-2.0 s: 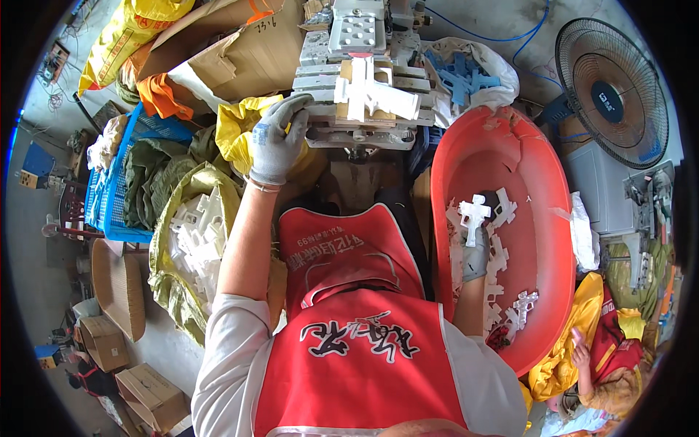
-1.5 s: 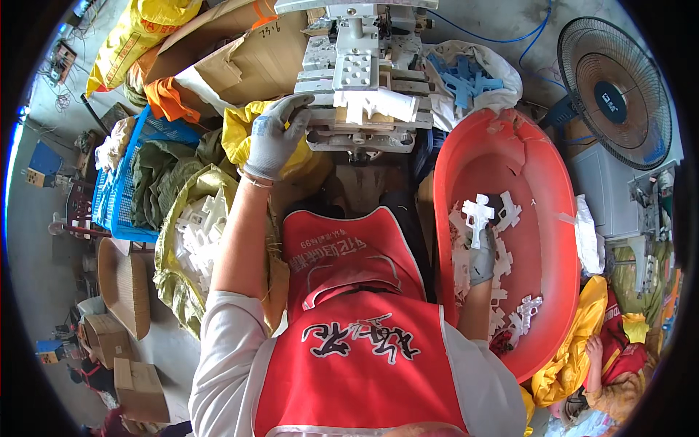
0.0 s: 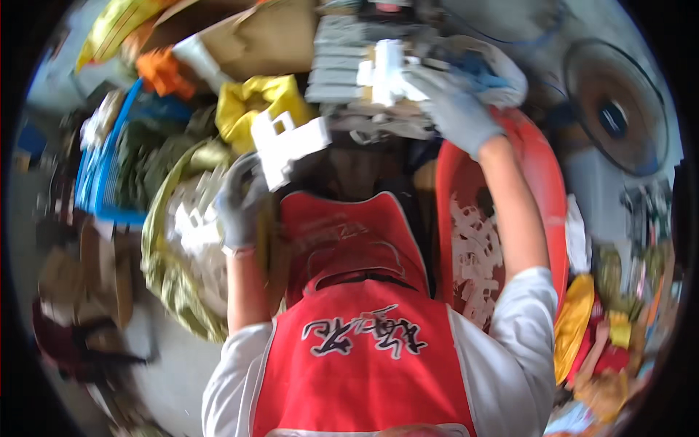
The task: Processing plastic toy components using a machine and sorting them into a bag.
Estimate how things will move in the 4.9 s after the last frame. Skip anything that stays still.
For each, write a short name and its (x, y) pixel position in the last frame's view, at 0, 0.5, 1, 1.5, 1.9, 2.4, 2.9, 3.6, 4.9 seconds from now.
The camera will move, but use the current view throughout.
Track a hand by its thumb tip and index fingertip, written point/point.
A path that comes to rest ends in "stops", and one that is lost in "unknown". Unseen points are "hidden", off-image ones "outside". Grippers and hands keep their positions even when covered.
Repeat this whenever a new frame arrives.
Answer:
white plastic toy pistol: (391, 74) (398, 81) (398, 81) (398, 81) (398, 81) (402, 64) (272, 123) hidden hidden
white plastic toy pistol: hidden hidden hidden (478, 239) (492, 227) (503, 165) (402, 77) hidden (389, 82)
left hand: (261, 174)/(255, 159) (166, 243)/(157, 231) (249, 190)/(249, 176) (249, 179)/(250, 166) (334, 104)/(336, 84) (361, 71)/(362, 56) (251, 153)/(245, 139) (170, 233)/(164, 222) (262, 171)/(264, 158)
right hand: (431, 103)/(415, 76) (496, 207)/(499, 197) (453, 217)/(456, 203) (480, 233)/(484, 225) (489, 237)/(498, 226) (509, 197)/(507, 179) (433, 103)/(423, 79) (499, 221)/(501, 214) (487, 251)/(483, 249)

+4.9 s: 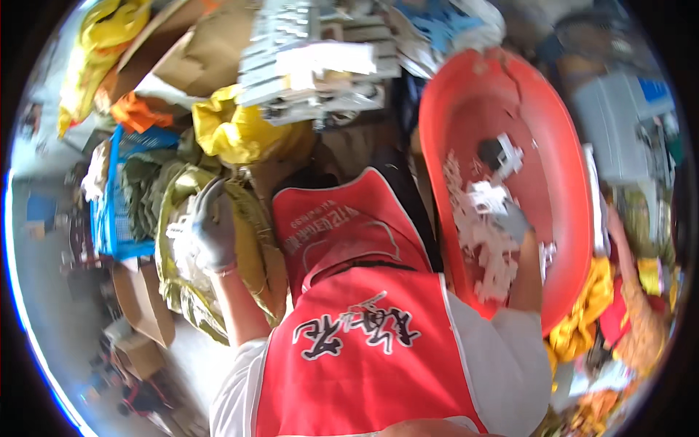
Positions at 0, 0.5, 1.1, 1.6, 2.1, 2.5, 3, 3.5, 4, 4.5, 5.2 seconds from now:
white plastic toy pistol: (319, 61) (332, 53) (256, 93) (236, 157) hidden hidden hidden hidden hidden hidden hidden
white plastic toy pistol: (488, 199) (492, 155) (345, 40) (330, 48) (319, 56) (319, 56) (319, 56) (319, 56) (328, 52) (230, 103) hidden
white plastic toy pistol: hidden hidden hidden hidden hidden hidden (483, 191) (485, 189) (506, 138) (317, 50) (321, 53)
left hand: (223, 193)/(221, 181) (293, 69)/(287, 43) (229, 129)/(220, 116) (213, 204)/(203, 193) (169, 271)/(158, 265) (209, 212)/(203, 201) (219, 207)/(218, 195) (248, 152)/(245, 136) (291, 68)/(289, 48) (212, 141)/(204, 126) (163, 264)/(154, 257)
right hand: (498, 204)/(493, 202) (505, 176)/(487, 164) (387, 66)/(379, 33) (374, 64)/(361, 38) (505, 167)/(506, 160) (473, 194)/(471, 179) (483, 195)/(488, 188) (488, 200)/(494, 188) (514, 167)/(503, 150) (365, 60)/(344, 36) (503, 165)/(504, 155)

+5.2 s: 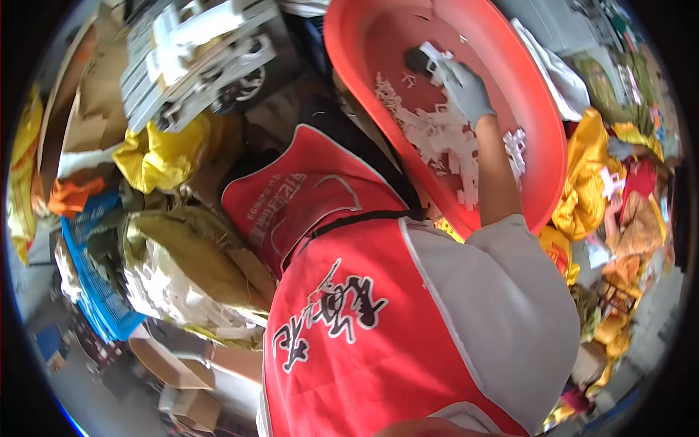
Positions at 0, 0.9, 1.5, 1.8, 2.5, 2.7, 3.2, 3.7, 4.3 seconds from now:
white plastic toy pistol: (188, 37) (188, 37) (188, 37) (201, 34) (135, 156) (144, 175) hidden hidden hidden
white plastic toy pistol: hidden hidden (430, 95) (438, 50) (194, 36) (188, 37) (200, 30) stops
left hand: (155, 319)/(145, 317) (166, 252)/(156, 245) (157, 148)/(147, 131) (173, 69)/(162, 46) (141, 192)/(131, 183) (154, 212)/(143, 206) (176, 310)/(158, 311) (165, 268)/(153, 261) (174, 238)/(166, 229)
right hand: (442, 72)/(440, 61) (433, 108)/(435, 98) (446, 105)/(447, 98) (464, 58)/(440, 62) (245, 25)/(209, 19) (246, 24)/(213, 4) (427, 76)/(421, 63) (440, 137)/(441, 127) (444, 147)/(435, 130)

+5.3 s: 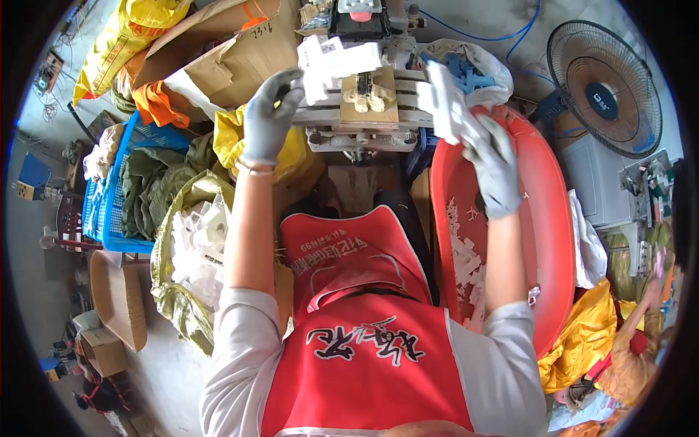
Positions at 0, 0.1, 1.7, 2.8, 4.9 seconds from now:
white plastic toy pistol: (334, 64) (313, 76) (208, 261) hidden hidden
white plastic toy pistol: (448, 105) (410, 90) (385, 89) (375, 89) hidden
white plastic toy pistol: hidden hidden hidden (507, 184) (373, 90)
left hand: (299, 91)/(296, 74) (284, 105)/(280, 89) (190, 281)/(180, 270) (338, 96)/(339, 80) (180, 256)/(174, 246)
right hand: (480, 139)/(479, 118) (453, 122)/(450, 102) (467, 264)/(484, 261) (514, 208)/(507, 192) (497, 279)/(498, 267)

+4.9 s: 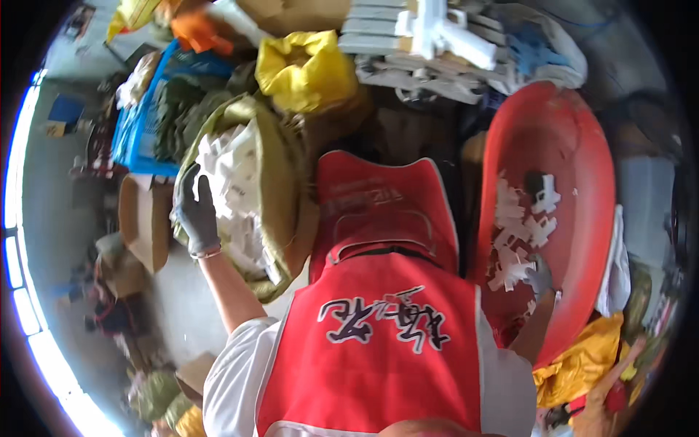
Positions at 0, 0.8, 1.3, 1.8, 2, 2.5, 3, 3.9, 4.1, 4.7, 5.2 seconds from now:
white plastic toy pistol: (442, 31) (443, 45) (332, 52) (255, 110) hidden hidden hidden hidden hidden hidden hidden
white plastic toy pistol: hidden (565, 201) (461, 30) (449, 34) (449, 34) (449, 34) (449, 34) (453, 39) (450, 29) (309, 89) hidden
white plastic toy pistol: (546, 196) (546, 196) (546, 196) (546, 196) (546, 196) (539, 181) (549, 207) (544, 204) (554, 167) (446, 31) (445, 35)
left hand: (201, 178)/(197, 167) (410, 40)/(409, 14) (292, 78)/(288, 55) (233, 147)/(227, 128) (206, 169)/(200, 155) (175, 238)/(171, 227) (194, 224)/(188, 215) (402, 40)/(408, 15) (404, 33)/(407, 14) (282, 121)/(277, 103) (210, 178)/(204, 163)
right hand: (525, 271)/(530, 258) (578, 229)/(583, 218) (495, 59)/(496, 45) (545, 103)/(542, 76) (558, 210)/(557, 208) (536, 184)/(537, 175) (555, 191)/(561, 179) (554, 236)/(564, 221) (566, 205)/(570, 187) (476, 60)/(472, 39) (552, 188)/(553, 183)

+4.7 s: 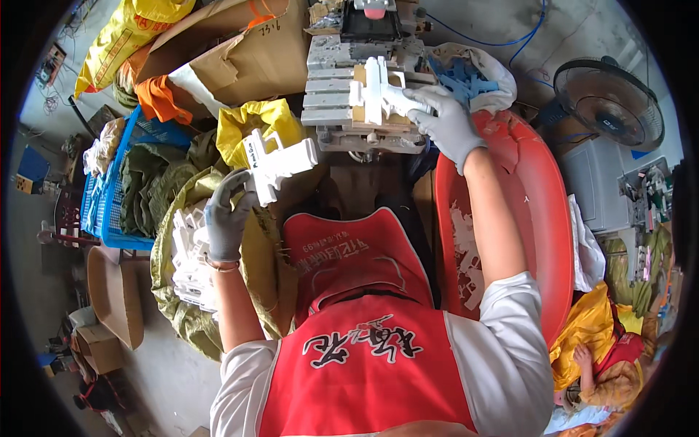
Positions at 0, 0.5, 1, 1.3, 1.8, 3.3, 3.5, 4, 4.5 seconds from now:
white plastic toy pistol: (384, 94) (384, 98) (384, 98) (384, 98) (384, 98) (384, 98) (384, 98) (358, 66) (246, 133)
white plastic toy pistol: hidden hidden (502, 244) (502, 234) (500, 239) (531, 277) (531, 277) (531, 277) hidden
white plastic toy pistol: hidden hidden hidden hidden hidden (473, 279) (476, 270) (507, 184) (384, 93)
left hand: (252, 194)/(245, 177) (188, 253)/(180, 239) (166, 278)/(159, 267) (163, 309)/(156, 301) (176, 247)/(170, 236) (268, 174)/(269, 160) (314, 126)/(315, 107) (326, 90)/(320, 71) (227, 170)/(220, 152)
right hand: (412, 113)/(406, 95) (499, 202)/(499, 197) (500, 253)/(506, 247) (488, 238)/(505, 239) (490, 245)/(499, 239) (472, 291)/(472, 284) (479, 280)/(478, 272) (510, 207)/(516, 193) (412, 117)/(400, 93)

